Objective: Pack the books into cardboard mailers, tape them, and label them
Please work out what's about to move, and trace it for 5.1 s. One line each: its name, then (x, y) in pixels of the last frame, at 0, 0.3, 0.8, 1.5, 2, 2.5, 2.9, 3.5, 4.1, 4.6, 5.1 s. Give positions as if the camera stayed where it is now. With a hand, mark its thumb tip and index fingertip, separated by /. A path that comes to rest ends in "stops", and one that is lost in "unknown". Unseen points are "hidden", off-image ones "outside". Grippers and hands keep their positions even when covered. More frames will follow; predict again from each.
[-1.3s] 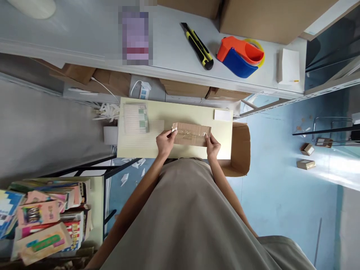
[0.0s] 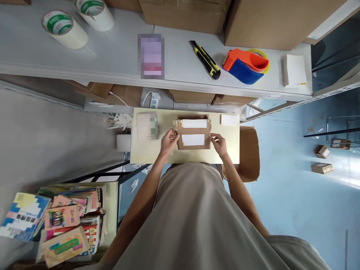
small brown cardboard mailer box: (194, 134) (196, 132) (197, 133) (208, 136) (208, 136) (208, 136) (208, 136) (199, 138) stops
book in translucent white wrapping: (147, 126) (147, 126) (147, 126) (147, 127) (143, 127) (137, 126) (166, 125) (205, 126) (203, 138) (198, 139) (198, 139)
left hand: (179, 134)/(176, 129) (180, 136)/(176, 133) (178, 133)/(177, 132) (148, 133)/(144, 130) unknown
right hand: (210, 136)/(209, 136) (213, 141)/(212, 141) (218, 131)/(217, 133) (168, 125)/(170, 128) unknown

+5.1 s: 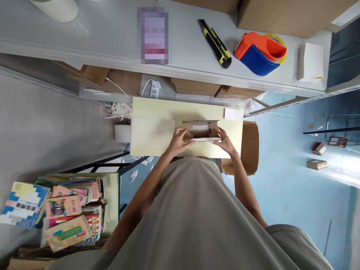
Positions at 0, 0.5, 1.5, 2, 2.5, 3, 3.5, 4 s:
small brown cardboard mailer box: (201, 131) (201, 133) (208, 137) (208, 137) (208, 137) (184, 139) (193, 130) (192, 133)
orange and blue tape dispenser: (260, 53) (260, 53) (260, 53) (257, 51) (211, 126) (203, 136) (195, 147) (197, 137)
left hand: (193, 141)/(189, 131) (185, 134)/(187, 129) (200, 114)/(203, 111) (253, 80)/(260, 76) (206, 141)/(202, 138) (182, 129)/(188, 130) (185, 133)/(187, 135) (172, 126)/(174, 129)
right hand: (211, 140)/(212, 130) (215, 135)/(214, 132) (235, 115)/(234, 109) (253, 66)/(259, 53) (208, 135)/(210, 131) unknown

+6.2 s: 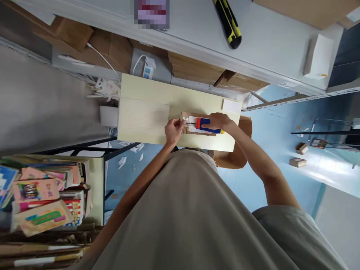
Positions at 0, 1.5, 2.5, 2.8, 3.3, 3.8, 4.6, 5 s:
small brown cardboard mailer box: (196, 124) (201, 125) (214, 126) (207, 125) (207, 126) (202, 116) (199, 117) (199, 117)
orange and blue tape dispenser: (209, 125) (231, 131) (274, 36) stops
left hand: (184, 120)/(181, 120) (185, 119)/(184, 120) (212, 109)/(211, 100) (192, 123)/(188, 123) (191, 122)/(189, 125) (182, 129)/(183, 124) (222, 110)/(223, 106) (220, 111)/(221, 106)
right hand: (202, 128)/(210, 122) (224, 133)/(226, 131) (261, 79)/(266, 59) (221, 127)/(223, 121) (221, 126)/(217, 125) (216, 129)/(211, 126) (234, 111)/(233, 111) (234, 111)/(233, 110)

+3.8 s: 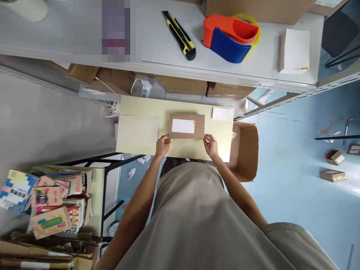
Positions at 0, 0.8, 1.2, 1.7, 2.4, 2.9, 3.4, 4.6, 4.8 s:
white shipping label with yellow mark: (222, 113) (222, 113) (221, 112) (225, 110) (237, 113) (242, 124) (196, 128) (60, 117) (47, 125)
left hand: (170, 140)/(172, 135) (214, 118)/(214, 115) (213, 119)/(214, 114) (217, 113)/(218, 113) (225, 127)/(231, 114) (222, 127)/(224, 117) (186, 142)/(185, 145) (92, 135)/(100, 137) (79, 132)/(87, 135)
right hand: (203, 138)/(200, 136) (228, 118)/(227, 118) (227, 118)/(227, 117) (225, 113)/(227, 111) (244, 113)/(241, 117) (250, 127)/(244, 132) (213, 120)/(212, 129) (87, 135)/(86, 135) (79, 132)/(80, 132)

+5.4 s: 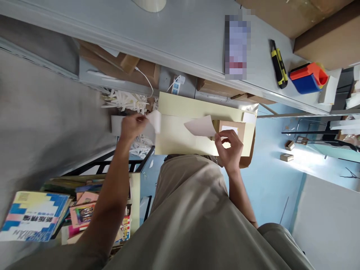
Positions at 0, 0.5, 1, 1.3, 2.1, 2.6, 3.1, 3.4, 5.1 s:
white shipping label with yellow mark: (201, 126) (221, 134) (244, 138) (253, 139) (241, 142) (225, 131) (225, 130) (225, 130) (221, 130)
left hand: (145, 120)/(145, 120) (162, 104)/(149, 103) (252, 145)/(237, 142) (254, 141)/(242, 141) (238, 143)/(231, 144) (219, 129)/(218, 130) stops
right hand: (217, 135)/(215, 139) (231, 141)/(230, 143) (244, 147)/(241, 150) (252, 149)/(248, 150) (252, 144)/(247, 147) (235, 132)/(234, 137) (235, 132)/(232, 135) (234, 134)/(232, 135) (219, 127)/(222, 132)

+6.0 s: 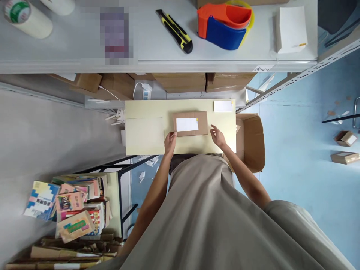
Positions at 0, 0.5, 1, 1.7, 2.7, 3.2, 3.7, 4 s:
small brown cardboard mailer box: (196, 128) (202, 137) (230, 138) (268, 129) hidden hidden hidden hidden
right hand: (208, 130)/(208, 127) (214, 138)/(214, 139) (238, 148)/(234, 146) (260, 151)/(255, 148) (84, 178)/(97, 174) (31, 234)/(52, 222) (88, 225)/(87, 217) (85, 225)/(87, 216)

